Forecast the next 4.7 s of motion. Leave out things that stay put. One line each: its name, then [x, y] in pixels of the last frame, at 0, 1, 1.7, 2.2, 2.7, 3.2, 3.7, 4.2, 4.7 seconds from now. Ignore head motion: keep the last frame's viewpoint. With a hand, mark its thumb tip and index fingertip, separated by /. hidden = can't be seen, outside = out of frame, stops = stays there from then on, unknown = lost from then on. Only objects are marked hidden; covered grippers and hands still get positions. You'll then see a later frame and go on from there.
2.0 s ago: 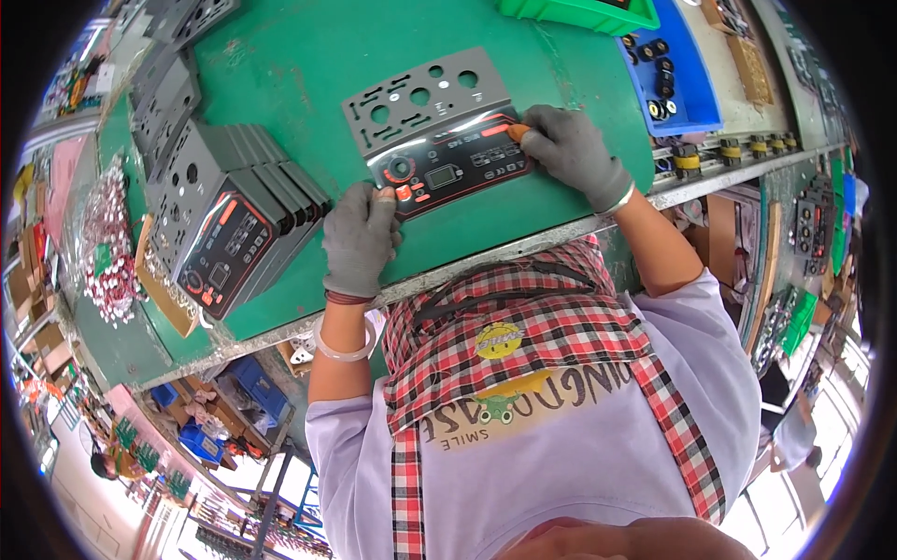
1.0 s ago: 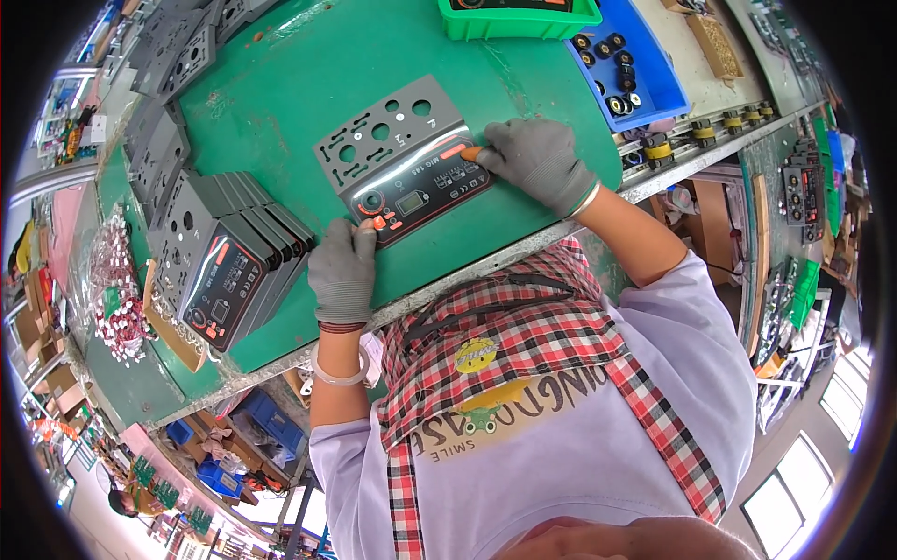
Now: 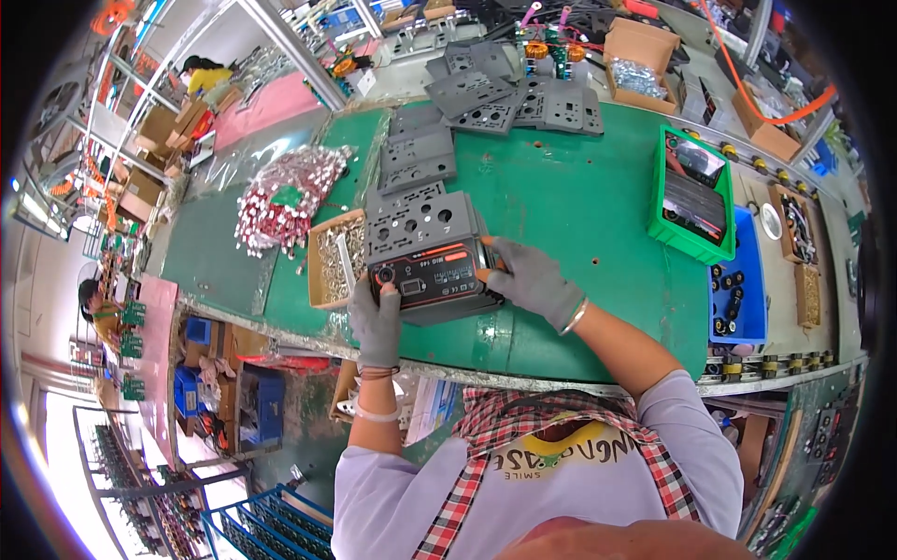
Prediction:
gray perforated metal panel: [416, 157] hidden [596, 132] [611, 293] [599, 293] [603, 294] [610, 293] [603, 290] [603, 290]
black and orange control label: hidden hidden hidden hidden [679, 219] [704, 198] [716, 189] [599, 279] [585, 285]
left hand: [387, 283]/[367, 270] [375, 166]/[370, 158] [525, 110]/[527, 107] [571, 322]/[570, 272] [566, 338]/[571, 300] [577, 337]/[576, 300] [585, 336]/[581, 305] [628, 348]/[621, 329] [625, 354]/[619, 348]
right hand: [488, 274]/[493, 240] [588, 280]/[589, 269] [621, 261]/[638, 233] [634, 299]/[636, 282] [695, 225]/[704, 198] [724, 213]/[725, 203] [738, 200]/[740, 195] [631, 303]/[596, 293] [632, 299]/[582, 297]

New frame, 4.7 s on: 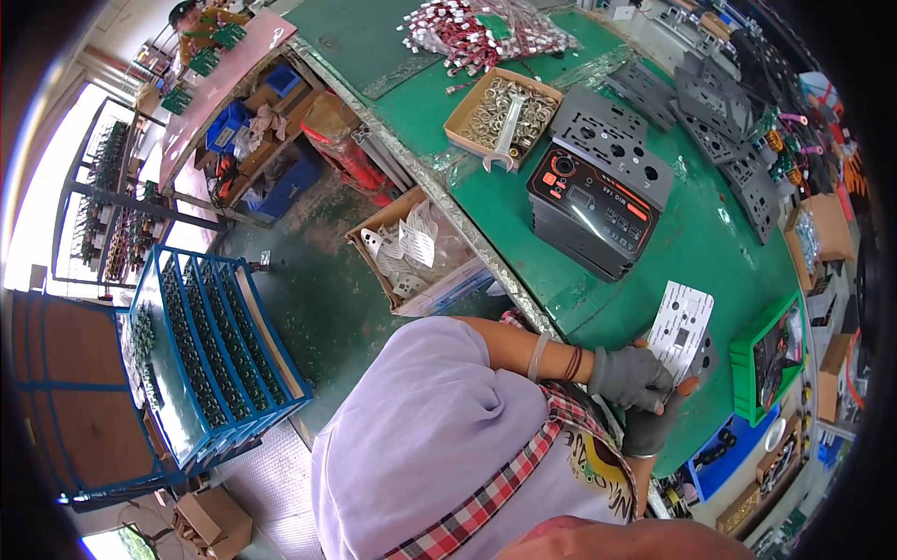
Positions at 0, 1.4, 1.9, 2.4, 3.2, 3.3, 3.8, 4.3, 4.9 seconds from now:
black and orange control label: [678, 333] [649, 395] [624, 387] [672, 372] [659, 367] [659, 367] [658, 367] [658, 367] [651, 366]
white backing paper: [678, 330] [423, 243] hidden hidden hidden hidden hidden hidden hidden
left hand: [654, 412]/[652, 402] [433, 275]/[426, 271] [606, 357]/[586, 359] [641, 334]/[622, 335] [633, 334]/[625, 323] [633, 333]/[625, 323] [634, 333]/[625, 323] [631, 332]/[624, 320] [627, 329]/[614, 318]
right hand: [700, 380]/[666, 338] [622, 423]/[646, 373] [611, 428]/[655, 391] [689, 416]/[676, 416] [670, 405]/[667, 412] stops

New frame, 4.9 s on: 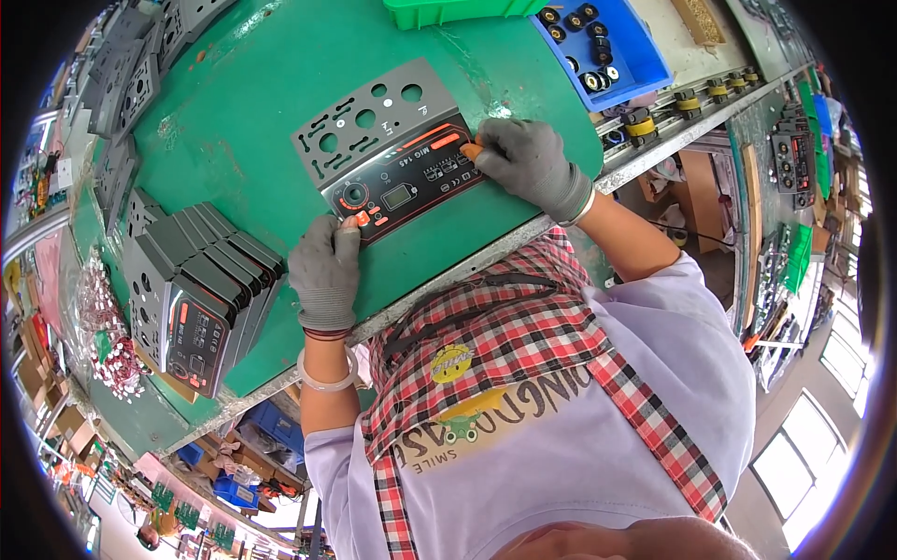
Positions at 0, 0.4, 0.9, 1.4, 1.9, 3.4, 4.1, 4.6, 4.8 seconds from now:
gray perforated metal panel: [388, 147] [375, 143] [168, 352] [169, 316] stops
black and orange control label: [406, 183] [398, 175] [192, 383] [191, 336] [205, 340] [202, 333] stops
gray perforated metal panel: [140, 214] [140, 214] [140, 214] [140, 214] [147, 225] [405, 149] [377, 144] [395, 144] [395, 144]
black and orange control label: hidden hidden hidden hidden hidden outside outside [350, 147] [360, 208]
left hand: [352, 220]/[340, 234] [366, 206]/[332, 193] [190, 377]/[159, 381] [198, 348]/[177, 336] [124, 302]/[127, 286] [432, 256]/[394, 208] [416, 209]/[388, 198] [425, 231]/[391, 219] [416, 247]/[397, 248]
right hand: [470, 150]/[483, 143] [474, 134]/[470, 101] [245, 278]/[208, 233] [209, 261]/[197, 208] [207, 270]/[205, 193] [466, 107]/[444, 72] outside [349, 203]/[327, 144] [360, 216]/[346, 228]

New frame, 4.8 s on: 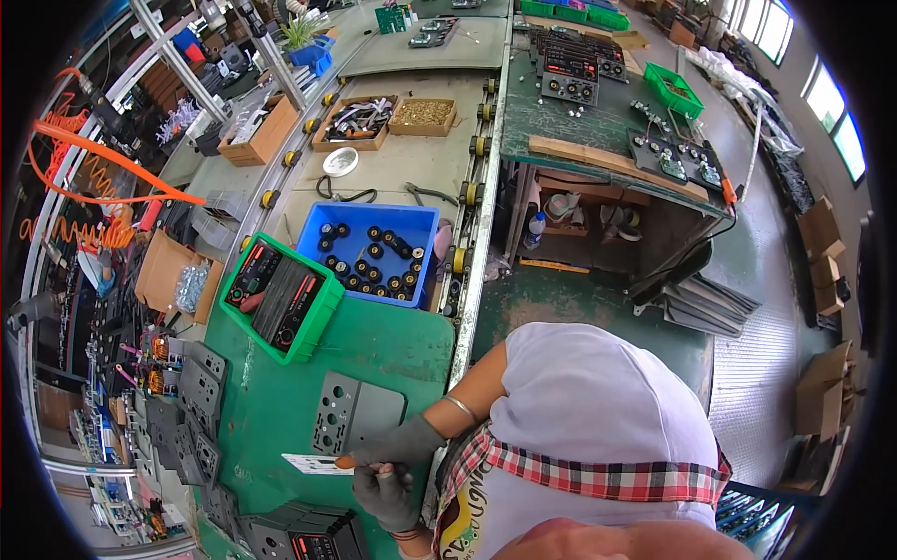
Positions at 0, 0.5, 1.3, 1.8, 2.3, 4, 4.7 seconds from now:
black and orange control label: [320, 463] [326, 479] [371, 470] [402, 475] [406, 473] [377, 430] [379, 429]
white backing paper: [317, 463] [328, 479] outside hidden hidden hidden hidden
left hand: [379, 462]/[383, 468] [400, 476]/[392, 480] outside [454, 533]/[459, 535] [407, 501]/[414, 506] [372, 464]/[383, 472] [371, 465]/[383, 474]
right hand: [347, 465]/[355, 474] [368, 487]/[358, 485] [399, 456]/[384, 445] [446, 444]/[392, 457] [455, 428]/[404, 453] [392, 383]/[403, 373] [393, 385]/[404, 374]

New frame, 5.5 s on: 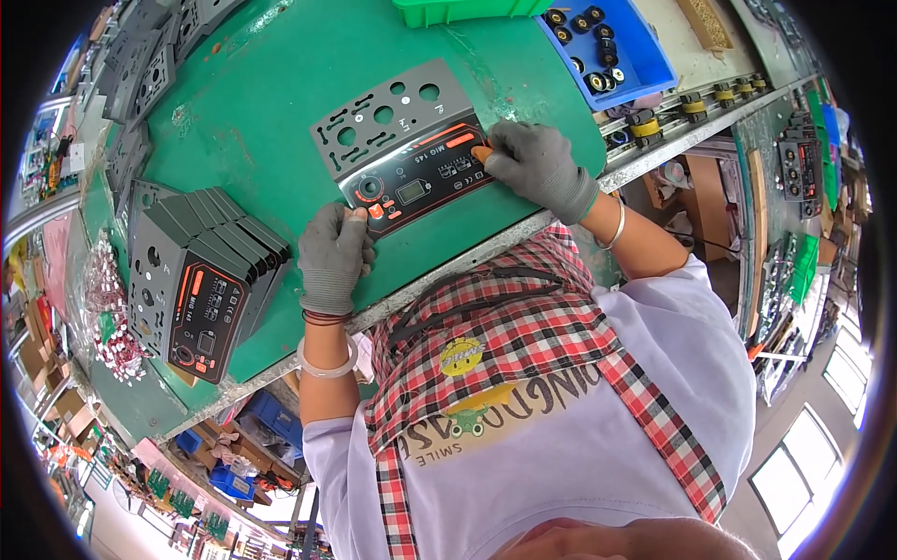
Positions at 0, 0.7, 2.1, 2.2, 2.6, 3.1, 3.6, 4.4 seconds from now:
gray perforated metal panel: [402, 143] [326, 160] [169, 295] stops
black and orange control label: [419, 178] [366, 205] [193, 316] stops
gray perforated metal panel: hidden [136, 231] [136, 231] [125, 231] [79, 231] hidden [381, 249] [388, 160]
left hand: [361, 208]/[360, 230] [309, 271]/[253, 249] [141, 271]/[130, 267] [147, 246]/[134, 242] [200, 71]/[192, 58] [208, 97]/[198, 72] [234, 232]/[201, 161] [355, 208]/[303, 186]
right hand: [482, 154]/[501, 149] [447, 157]/[443, 107] [371, 183]/[349, 145] [386, 176]/[370, 149] [363, 178]/[352, 156] [343, 159]/[334, 137] [385, 195]/[331, 230] [468, 97]/[469, 73]

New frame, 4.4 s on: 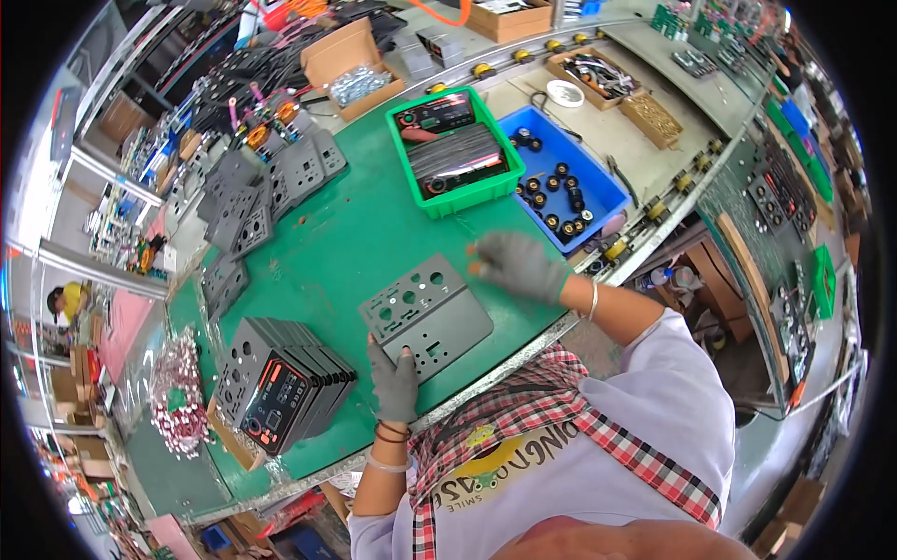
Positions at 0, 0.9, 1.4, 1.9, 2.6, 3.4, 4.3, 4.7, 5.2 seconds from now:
black and orange control label: [462, 174] [442, 163] [394, 337] [393, 347] [435, 358] [445, 396] [442, 332] stops
white backing paper: hidden hidden [392, 335] [391, 346] [382, 491] hidden hidden hidden hidden
left hand: [404, 352]/[367, 334] [451, 351]/[417, 323] [464, 367]/[460, 372] [461, 379]/[455, 377] [377, 510]/[375, 513] [414, 431]/[421, 437] [404, 359]/[406, 372] stops
right hand: [474, 268]/[474, 249] [462, 158]/[454, 146] [430, 327]/[407, 360] [430, 342]/[404, 363] [472, 360]/[444, 352] [502, 392]/[442, 381] [483, 303]/[498, 303] stops

